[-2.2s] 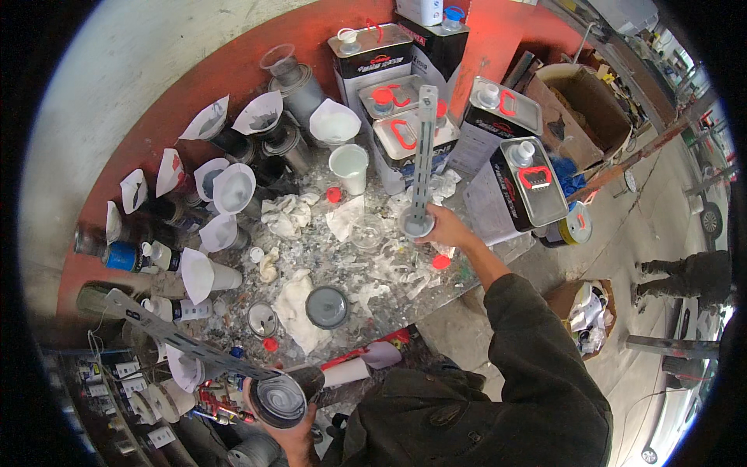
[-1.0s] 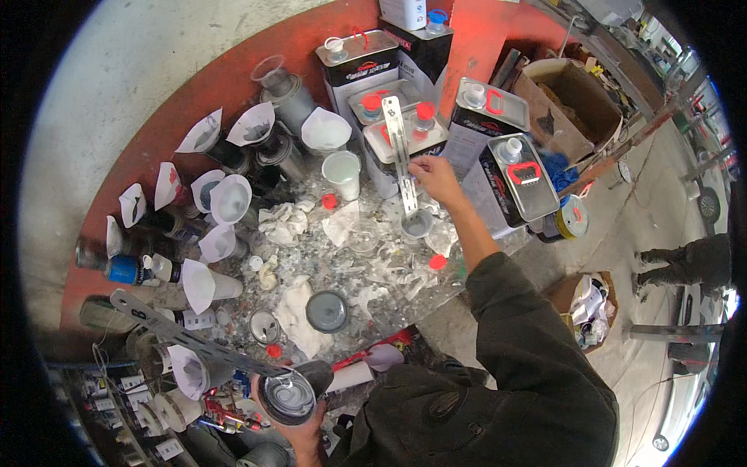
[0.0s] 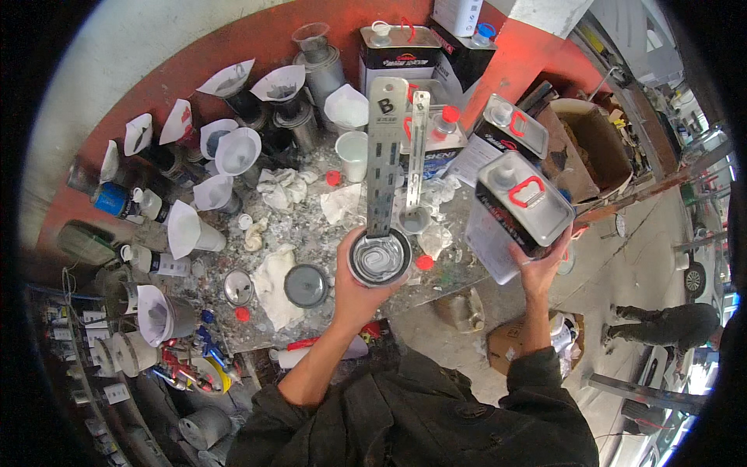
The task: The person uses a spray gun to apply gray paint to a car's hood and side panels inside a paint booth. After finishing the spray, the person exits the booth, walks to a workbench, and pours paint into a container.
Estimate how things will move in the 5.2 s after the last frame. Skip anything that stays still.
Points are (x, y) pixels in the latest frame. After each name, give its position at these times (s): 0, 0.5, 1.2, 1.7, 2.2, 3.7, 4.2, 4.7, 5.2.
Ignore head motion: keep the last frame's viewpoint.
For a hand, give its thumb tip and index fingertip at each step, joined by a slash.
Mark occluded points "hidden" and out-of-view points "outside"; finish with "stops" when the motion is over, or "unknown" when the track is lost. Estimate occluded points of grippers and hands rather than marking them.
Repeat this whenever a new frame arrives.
mixing cup of silver paint: (379, 257) (414, 250) (423, 249) (425, 248) (425, 248) (421, 248) (377, 286) (297, 331) (267, 335)
metal mixing stick marked B: (384, 161) (435, 161) (452, 160) (453, 158) (453, 157) (449, 155) (371, 167) (282, 195) (206, 248)
open black thinner can with red handle: (517, 212) (518, 256) (510, 266) (494, 271) (482, 273) (488, 271) (530, 230) (349, 332) (349, 332)
left hand: (407, 278)/(365, 230) (433, 269)/(401, 224) (440, 267)/(409, 224) (440, 267)/(410, 223) (442, 267)/(409, 222) (442, 268)/(407, 223) (407, 306)/(355, 255) (332, 352)/(268, 298) (297, 357)/(244, 302)
right hand: (511, 245)/(568, 216) (536, 303)/(575, 232) (548, 304)/(563, 229) (549, 301)/(556, 226) (550, 299)/(554, 223) (547, 304)/(565, 220) (525, 246)/(578, 221) (521, 238)/(568, 234) (205, 297)/(227, 277)

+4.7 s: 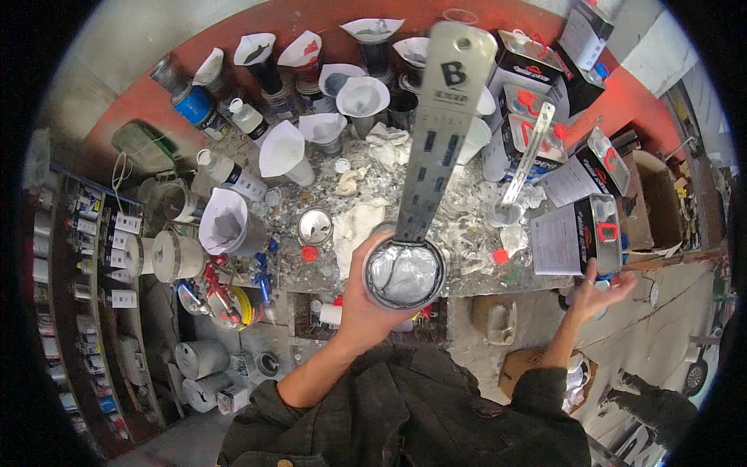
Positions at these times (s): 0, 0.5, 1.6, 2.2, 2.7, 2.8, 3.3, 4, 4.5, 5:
mixing cup of silver paint: (404, 273) (370, 270) (340, 243) (325, 240) (319, 235) (320, 235) (313, 237) (292, 249) (272, 263) (231, 283)
metal mixing stick marked B: (437, 140) (393, 147) (331, 126) (265, 139) (311, 177) (285, 164) (302, 166) (256, 181) (170, 182) (153, 203)
left hand: (429, 303)/(385, 233) (392, 300)/(357, 230) (368, 271)/(322, 209) (355, 262)/(304, 206) (353, 257)/(301, 201) (354, 258)/(301, 202) (344, 260)/(293, 207) (324, 268)/(270, 221) (301, 277)/(248, 237) (261, 292)/(207, 261)
right hand: (591, 258)/(628, 267) (366, 196)/(394, 186) (309, 193)/(296, 164) (252, 164)/(257, 148) (288, 232)/(269, 201) (270, 213)/(261, 184) (288, 216)/(270, 190) (258, 229)/(231, 208) (179, 217)/(175, 190) (150, 219)/(145, 179)

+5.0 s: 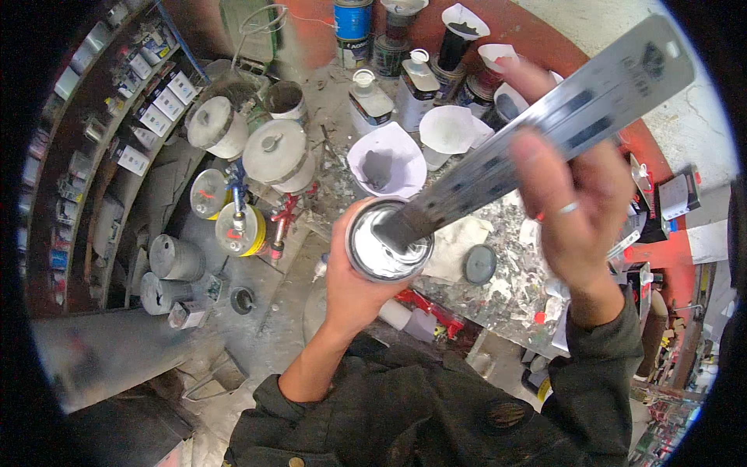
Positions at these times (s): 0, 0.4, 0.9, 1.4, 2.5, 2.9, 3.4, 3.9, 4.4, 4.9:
mixing cup of silver paint: (389, 241) (339, 189) (329, 167) (331, 168) (328, 173) (329, 172) (330, 167) (335, 164) (337, 160) (339, 157)
metal mixing stick marked B: (537, 138) (514, 86) (520, 94) (516, 92) (516, 94) (518, 95) (518, 94) (518, 97) stops
left hand: (419, 268)/(373, 199) (374, 219)/(321, 154) (361, 198)/(314, 135) (354, 196)/(314, 135) (336, 200)/(314, 141) (332, 200)/(312, 136) (336, 197)/(318, 132) (339, 195)/(325, 129) (336, 189)/(328, 122) (336, 184)/(333, 119)
right hand: (526, 151)/(514, 91) (636, 56)/(618, 28) (570, 69)/(569, 47) (553, 72)/(552, 49) (552, 83)/(547, 64) (552, 85)/(546, 70) (545, 84)/(544, 60) (542, 84)/(542, 58) (547, 88)/(543, 73) (546, 92)/(543, 76)

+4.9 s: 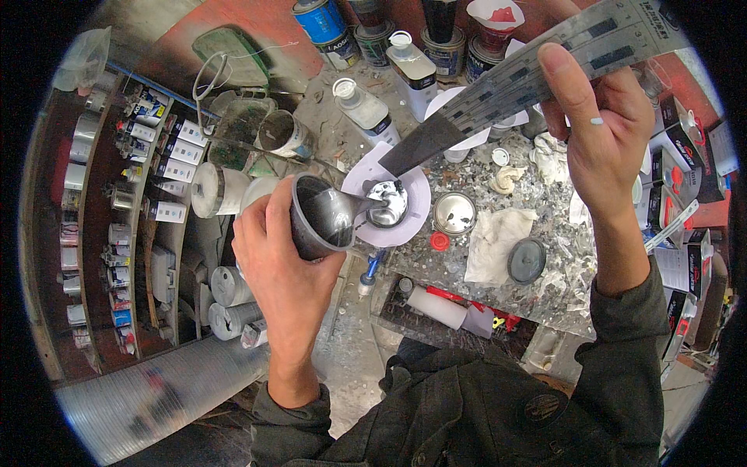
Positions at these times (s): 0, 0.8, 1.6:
mixing cup of silver paint: (317, 216) (307, 210) (479, 268)
metal mixing stick marked B: (522, 84) (522, 87) (591, 107)
left hand: (328, 240)/(292, 181) (314, 235)/(283, 174) (502, 309)/(455, 227)
right hand: (555, 63)/(545, 34) (549, 61)/(538, 31) (681, 110)/(665, 83)

